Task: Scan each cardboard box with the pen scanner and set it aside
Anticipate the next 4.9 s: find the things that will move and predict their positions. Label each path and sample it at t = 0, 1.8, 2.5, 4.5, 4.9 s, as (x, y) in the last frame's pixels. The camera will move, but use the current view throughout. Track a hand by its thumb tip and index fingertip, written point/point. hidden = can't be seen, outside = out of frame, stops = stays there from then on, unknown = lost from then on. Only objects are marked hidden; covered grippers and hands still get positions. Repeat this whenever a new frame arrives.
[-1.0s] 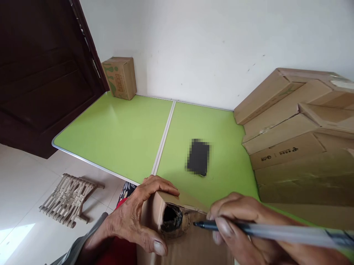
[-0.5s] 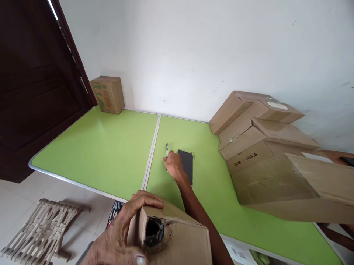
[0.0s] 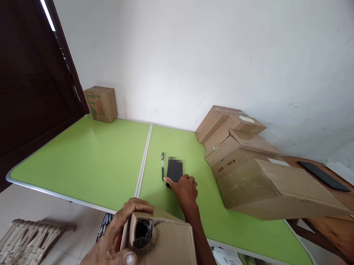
black smartphone: (175, 172) hidden (222, 229) (187, 176) (187, 176)
small cube cardboard box with a hole: (160, 241) (136, 264) outside (115, 172) (100, 145)
left hand: (139, 262)/(155, 211) outside/(142, 205) (130, 262)/(145, 212) (94, 185)/(106, 178) (105, 169)/(76, 145)

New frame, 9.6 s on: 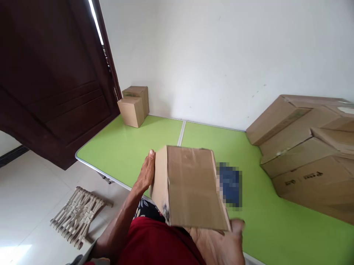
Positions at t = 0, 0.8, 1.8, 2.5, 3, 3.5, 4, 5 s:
black and clear pen: (196, 158) (196, 158) (196, 158) (196, 158) (196, 158) (196, 158) (238, 177) (227, 204)
taped cardboard box with a torn corner: (188, 188) (180, 196) (165, 222) (174, 229) (174, 229) (170, 227) (169, 226) (168, 230)
left hand: (152, 151)/(160, 154) (143, 179)/(146, 193) (144, 165)/(153, 169) (183, 195)/(184, 191) (186, 183)/(180, 189) (180, 196)/(183, 184) (179, 200)/(186, 183) (179, 201)/(183, 184)
right hand: (207, 225)/(183, 191) (199, 207)/(203, 179) (184, 207)/(182, 184) (196, 198)/(192, 183) (197, 184)/(188, 188) (192, 167)/(195, 177) (207, 170)/(206, 175) (189, 188)/(189, 190)

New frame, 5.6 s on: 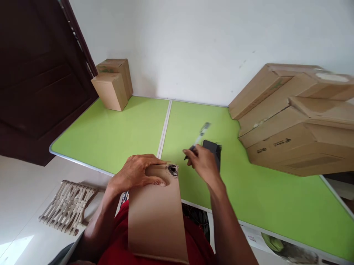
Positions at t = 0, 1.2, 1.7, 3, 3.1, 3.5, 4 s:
black and clear pen: (197, 141) (184, 145) stops
black smartphone: (212, 155) (210, 154) (224, 175) (215, 182) (217, 173) (210, 164) (208, 165)
taped cardboard box with a torn corner: (157, 212) (154, 209) (154, 210) (154, 212) (155, 210) (154, 202) (152, 196)
left hand: (165, 183)/(168, 166) (161, 180)/(167, 165) (161, 179)/(166, 165) (162, 181)/(167, 165) (161, 180)/(166, 165) (160, 179)/(166, 164) (153, 163)/(153, 153)
right hand: (184, 151)/(186, 156) (198, 160)/(215, 160) (219, 183)/(210, 173) (241, 184)/(204, 179) (237, 174)/(210, 171) (216, 161)/(210, 167) (213, 168)/(212, 171)

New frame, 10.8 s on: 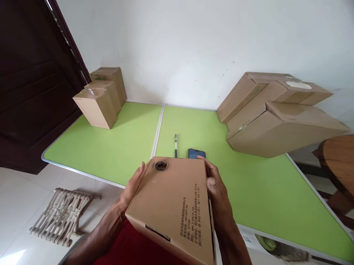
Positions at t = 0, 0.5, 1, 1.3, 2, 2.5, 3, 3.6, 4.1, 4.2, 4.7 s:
black and clear pen: (176, 146) (176, 146) (176, 146) (176, 146) (176, 146) (176, 146) (201, 150) (188, 187) (186, 185) (187, 182) (198, 141)
flat printed cardboard box with a white label: (173, 206) (179, 202) (163, 207) (165, 199) (159, 217) (160, 214) (165, 212) (165, 218) (165, 217) (166, 217) (168, 215)
left hand: (142, 160)/(156, 160) (145, 203)/(130, 151) (141, 165)/(147, 161) (123, 157)/(140, 154) (152, 185)/(149, 169) (150, 187)/(148, 171) (154, 205)/(145, 163) (156, 203)/(149, 164) stops
right hand: (208, 175)/(200, 157) (185, 186)/(171, 184) (177, 207)/(177, 182) (174, 208)/(176, 184) (158, 181)/(162, 171) (170, 160)/(174, 165) (177, 151)/(179, 156) (164, 186)/(164, 183) (162, 187)/(161, 188) (165, 185)/(166, 188) (181, 145)/(181, 152)

